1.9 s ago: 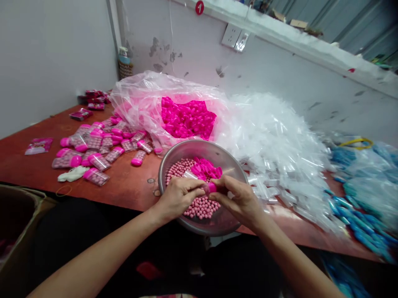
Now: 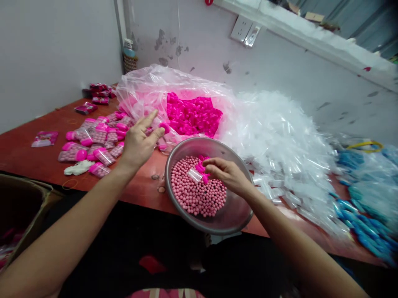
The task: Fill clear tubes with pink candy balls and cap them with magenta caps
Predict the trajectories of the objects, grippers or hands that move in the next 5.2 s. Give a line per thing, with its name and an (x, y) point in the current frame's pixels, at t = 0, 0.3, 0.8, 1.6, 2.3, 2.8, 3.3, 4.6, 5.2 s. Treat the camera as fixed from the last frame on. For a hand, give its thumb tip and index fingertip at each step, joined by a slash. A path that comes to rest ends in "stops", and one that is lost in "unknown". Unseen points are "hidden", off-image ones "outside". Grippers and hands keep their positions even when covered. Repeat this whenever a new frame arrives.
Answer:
clear plastic tube: (195, 175) (193, 174) (205, 172) (206, 178) (207, 183) (207, 175) (206, 175) (202, 176) (204, 183)
magenta cap: hidden hidden hidden hidden hidden hidden (214, 182) (213, 174) (215, 183)
left hand: (167, 133)/(164, 116) (180, 165)/(183, 156) (207, 175)/(212, 164) (202, 183)/(206, 176) (202, 185)/(210, 178) (211, 180)/(212, 177) (213, 181)/(213, 178) (208, 178)/(212, 172) (210, 184)/(217, 179)
right hand: (207, 166)/(202, 165) (193, 180)/(192, 170) (211, 169)/(205, 165) (222, 186)/(220, 192) (208, 194)/(203, 184) (229, 179)/(226, 179) (224, 186)/(221, 184) (223, 184)/(212, 171) (223, 180)/(210, 180)

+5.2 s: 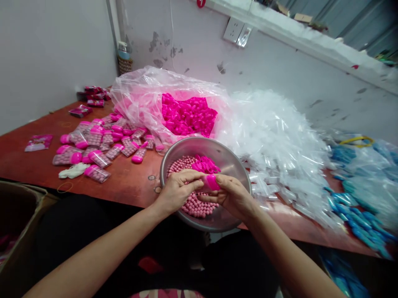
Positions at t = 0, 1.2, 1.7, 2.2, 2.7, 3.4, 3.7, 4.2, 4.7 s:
clear plastic tube: (200, 181) (129, 151) stops
magenta cap: (211, 181) (130, 145) stops
clear plastic tube: hidden hidden hidden (222, 195) (206, 184) hidden hidden hidden (208, 184)
left hand: (204, 181)/(212, 177) (255, 232)/(258, 224) (261, 225)/(246, 212) (223, 186)/(211, 187) (209, 176)/(201, 174) (207, 173)/(201, 181) (197, 164)/(193, 171) (194, 163)/(197, 161) (204, 187)/(213, 183)
right hand: (216, 177)/(205, 178) (263, 205)/(260, 199) (257, 227)/(247, 209) (237, 187)/(227, 181) (208, 190)/(205, 172) (210, 182)/(206, 169) (224, 182)/(218, 175) (203, 190)/(202, 192) (210, 196)/(203, 182)

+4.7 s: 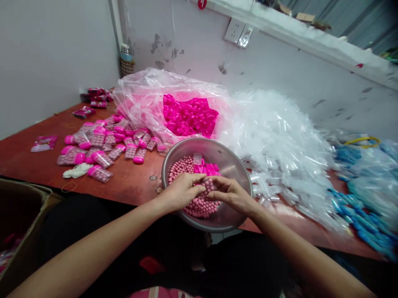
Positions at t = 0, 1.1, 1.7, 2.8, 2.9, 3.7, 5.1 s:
clear plastic tube: (209, 185) (198, 173) (197, 173) (195, 173) (195, 174) (199, 177) (198, 184)
magenta cap: hidden hidden hidden (208, 173) (211, 172) (208, 173) (209, 184)
left hand: (205, 188)/(214, 184) (203, 172)/(206, 166) (196, 162)/(204, 168) (203, 172)/(203, 167) (203, 173)/(203, 167) (205, 178)/(210, 172) (203, 184)/(211, 178)
right hand: (211, 197)/(204, 183) (213, 169)/(212, 171) (202, 173)/(201, 171) (207, 174)/(208, 174) (209, 171)/(210, 171) (215, 177)/(210, 170) (211, 177)/(204, 175)

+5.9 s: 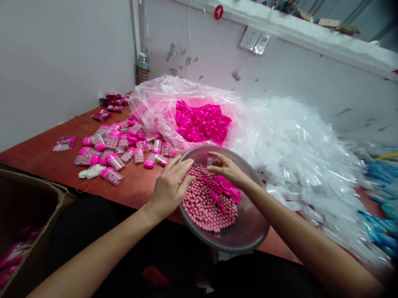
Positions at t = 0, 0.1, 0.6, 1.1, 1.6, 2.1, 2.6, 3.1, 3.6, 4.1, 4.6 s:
clear plastic tube: (211, 162) (211, 160) (214, 166) (197, 170) (213, 175) (215, 179) (210, 177) (211, 179) (212, 177) (211, 182) (211, 188)
left hand: (195, 176)/(196, 160) (204, 176)/(206, 159) (212, 164)/(210, 163) (191, 167)/(193, 160) (211, 175)/(216, 170) (216, 178)/(216, 170) (215, 184)/(217, 171) (216, 184)/(218, 174) (215, 180)/(217, 173) (216, 183)/(222, 181) (218, 190)/(224, 189)
right hand: (208, 167)/(206, 155) (211, 161)/(209, 153) (218, 172)/(214, 161) (201, 173)/(197, 169) (212, 186)/(203, 185) (227, 192)/(225, 197) (215, 208)/(217, 214) (229, 174)/(223, 170) (216, 188)/(218, 187) (231, 178)/(227, 172) (221, 193)/(212, 179)

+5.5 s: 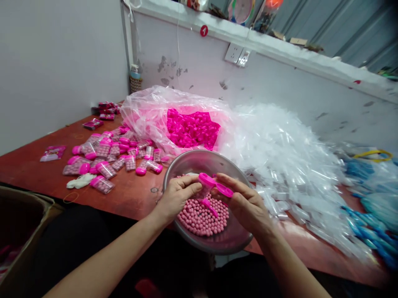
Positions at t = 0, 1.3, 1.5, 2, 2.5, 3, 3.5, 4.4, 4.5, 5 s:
clear plastic tube: (200, 190) (180, 156) (170, 157) hidden hidden hidden hidden hidden hidden hidden
magenta cap: (208, 181) (183, 147) (173, 151) hidden hidden hidden hidden hidden hidden hidden
clear plastic tube: hidden hidden hidden hidden hidden hidden (190, 177) (208, 188) (208, 188) (199, 182)
left hand: (205, 185)/(212, 179) (183, 152)/(178, 144) (173, 148)/(169, 138) (202, 189)/(203, 176) (197, 190)/(199, 178) (178, 185)/(180, 173) (178, 180)/(180, 167) (207, 189)/(213, 185) (208, 190)/(212, 186) (202, 182)/(205, 178)
right hand: (228, 193)/(218, 176) (258, 187)/(243, 184) (283, 217)/(271, 211) (267, 211)/(275, 217) (271, 219)/(270, 203) (205, 172)/(205, 173) (193, 184)/(188, 177) (214, 192)/(211, 188) (215, 189)/(215, 186) (207, 201)/(209, 201)

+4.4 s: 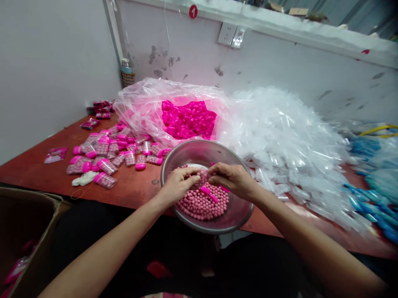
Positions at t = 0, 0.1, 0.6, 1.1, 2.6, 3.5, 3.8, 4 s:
clear plastic tube: (204, 175) (203, 176) (195, 170) (198, 171) (198, 184) (202, 175) (208, 184) (210, 185)
magenta cap: hidden hidden (204, 185) (208, 178) (205, 183) (209, 168) (218, 183) (220, 183)
left hand: (202, 177)/(208, 173) (203, 177)/(208, 173) (197, 170)/(200, 167) (203, 172)/(203, 170) (202, 185)/(209, 189) (202, 169)/(208, 165) (209, 182)/(217, 176) (212, 182)/(218, 178)
right hand: (210, 179)/(207, 176) (211, 176)/(210, 173) (205, 189)/(208, 189) (209, 177)/(204, 171) (208, 190)/(199, 175) (229, 180)/(218, 164) (225, 175)/(211, 175) (221, 178)/(209, 180)

